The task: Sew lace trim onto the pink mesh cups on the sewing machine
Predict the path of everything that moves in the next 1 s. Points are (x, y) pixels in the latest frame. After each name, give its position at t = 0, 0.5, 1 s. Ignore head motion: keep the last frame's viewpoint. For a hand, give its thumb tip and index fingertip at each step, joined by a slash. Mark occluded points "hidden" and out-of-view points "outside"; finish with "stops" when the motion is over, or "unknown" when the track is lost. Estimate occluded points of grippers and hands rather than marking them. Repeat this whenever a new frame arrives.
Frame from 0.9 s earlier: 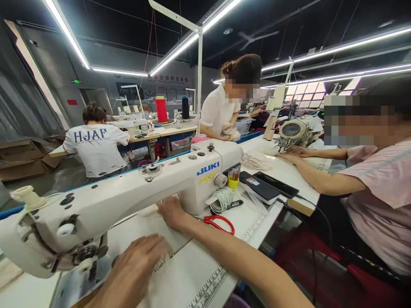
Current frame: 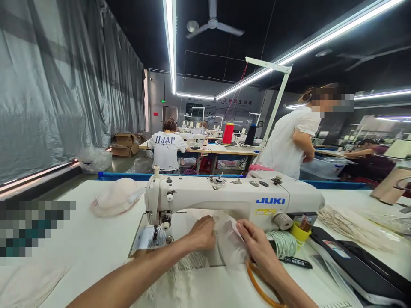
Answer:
sheer pink mesh piece: (231, 242) (232, 252) (345, 289)
left hand: (223, 231)/(221, 220) (231, 230)/(233, 234) (225, 224)/(225, 219)
right hand: (235, 220)/(235, 233) (237, 229)/(245, 243) (311, 239)/(315, 263)

